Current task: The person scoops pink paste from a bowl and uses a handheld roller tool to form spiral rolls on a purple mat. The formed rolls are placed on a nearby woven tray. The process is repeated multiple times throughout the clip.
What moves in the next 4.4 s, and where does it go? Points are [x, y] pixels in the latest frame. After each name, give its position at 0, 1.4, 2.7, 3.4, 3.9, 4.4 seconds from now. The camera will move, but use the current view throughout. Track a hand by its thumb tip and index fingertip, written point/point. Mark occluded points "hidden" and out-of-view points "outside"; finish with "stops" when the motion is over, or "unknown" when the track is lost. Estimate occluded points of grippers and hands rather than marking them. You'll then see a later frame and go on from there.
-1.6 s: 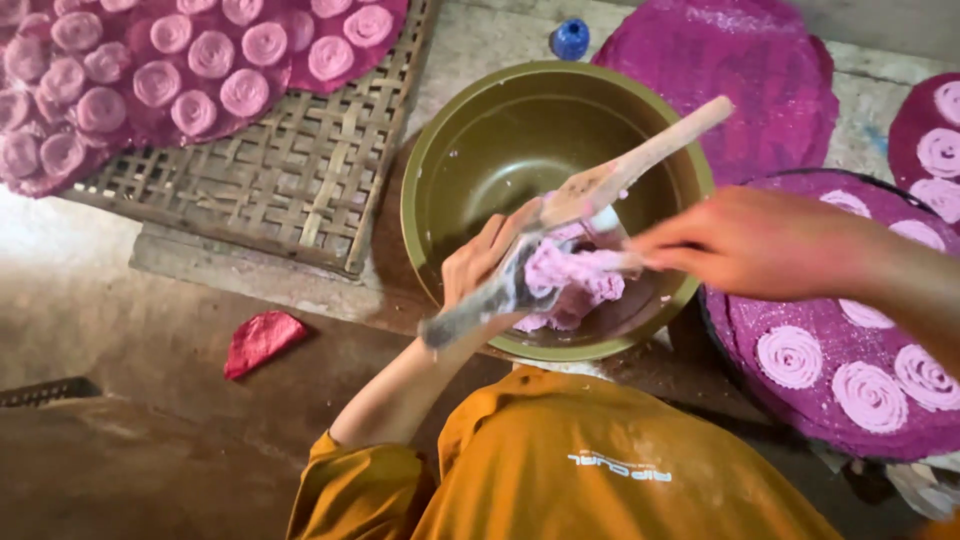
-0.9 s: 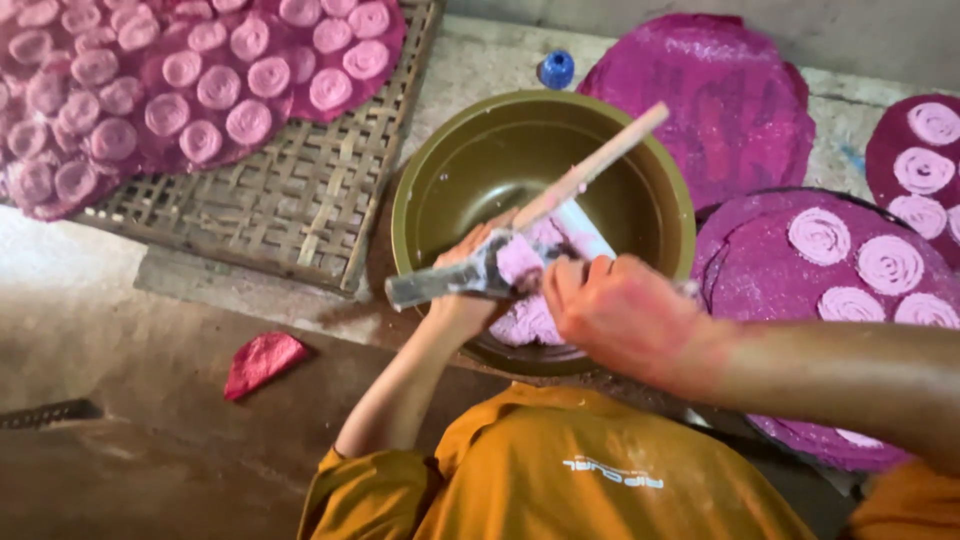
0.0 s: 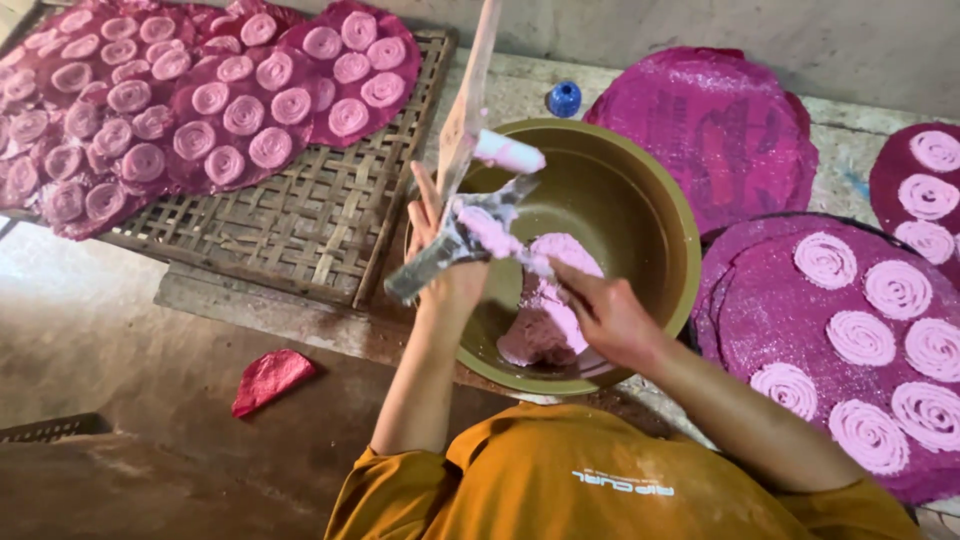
wooden dough press with copper nozzle: [462, 195] [861, 370] [840, 344] [807, 308] [820, 299] [841, 312]
metal spatula: [533, 262] [477, 285] stops
left hand: [490, 230]/[454, 194] [806, 401]/[822, 359] [779, 229]/[842, 205] [725, 200]/[743, 205] [741, 183]/[761, 193] [745, 200]/[770, 209]
right hand: [564, 290]/[552, 254] [959, 469]/[907, 379] [929, 404]/[822, 414] [867, 361]/[832, 399] [884, 359]/[836, 387] [907, 372]/[861, 403]

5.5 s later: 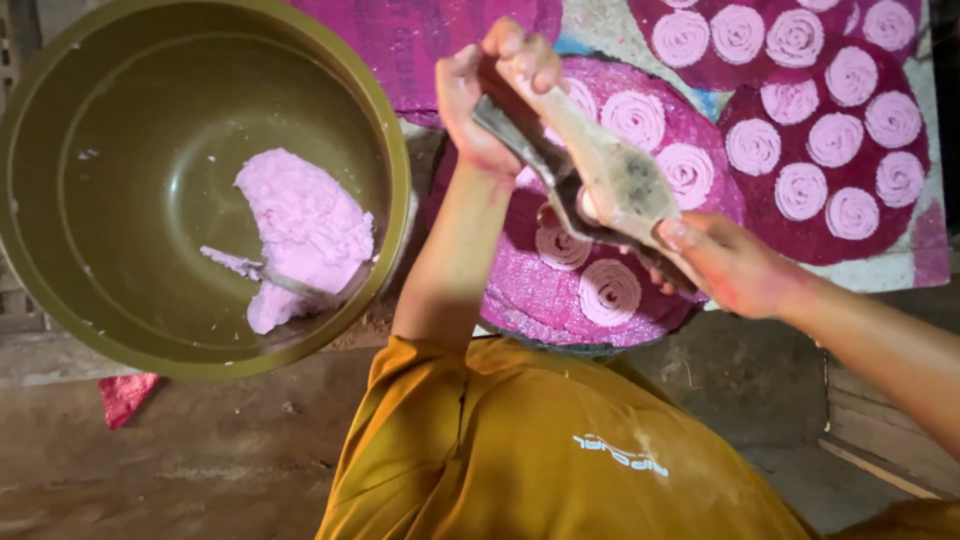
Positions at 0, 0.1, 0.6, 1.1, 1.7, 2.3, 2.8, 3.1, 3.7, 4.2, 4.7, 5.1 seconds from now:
wooden dough press with copper nozzle: [605, 187] [597, 198] [705, 200] [725, 198] [803, 233] [843, 244] [708, 208] [718, 206] [597, 225] [535, 240] [533, 246] [514, 233]
left hand: [468, 42]/[501, 56] [458, 71]/[493, 77] [585, 62]/[629, 65] [627, 221]/[640, 183] [610, 204]/[616, 176] [427, 168]/[423, 143] [454, 214]/[441, 169] [485, 224]/[427, 170] [471, 234]/[445, 166] [373, 165]/[416, 184] [354, 171]/[400, 188] [318, 149]/[377, 169]
right hand: [672, 224]/[645, 255] [665, 237]/[643, 279] [784, 250]/[741, 282] [788, 250]/[739, 270] [877, 306]/[769, 262] [900, 334]/[790, 272] [803, 273]/[680, 248] [807, 278]/[676, 251] [674, 264]/[627, 297] [603, 251]/[614, 285] [600, 256]/[613, 291] [589, 247]/[590, 271]

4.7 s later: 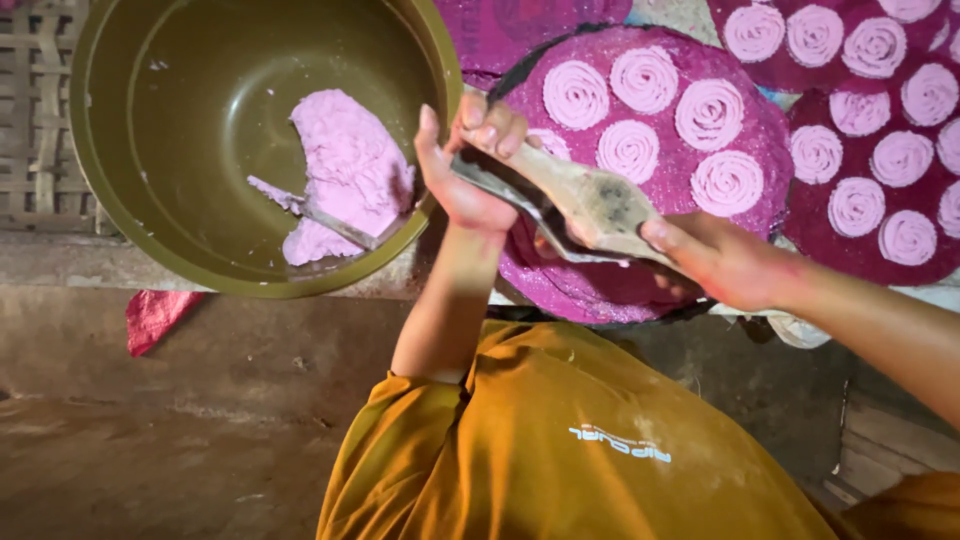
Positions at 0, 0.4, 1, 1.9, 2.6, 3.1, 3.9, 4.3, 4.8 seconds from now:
wooden dough press with copper nozzle: [585, 207] [569, 190] [575, 182] [584, 215] [641, 170] [698, 154] [825, 229] [794, 179] outside
left hand: [422, 109]/[466, 130] [395, 78]/[449, 104] [399, 62]/[454, 91] [414, 103]/[461, 127] [562, 154]/[587, 147] [546, 191]/[549, 161] [517, 231]/[531, 215] [516, 237]/[539, 203] [532, 308]/[561, 296]
right hand: [650, 227]/[655, 269] [641, 215]/[634, 246] [651, 206]/[646, 242] [651, 229]/[657, 286] [713, 213]/[688, 230] [766, 214]/[708, 218] [854, 330]/[776, 291] [827, 241]/[756, 239] [518, 7]/outside

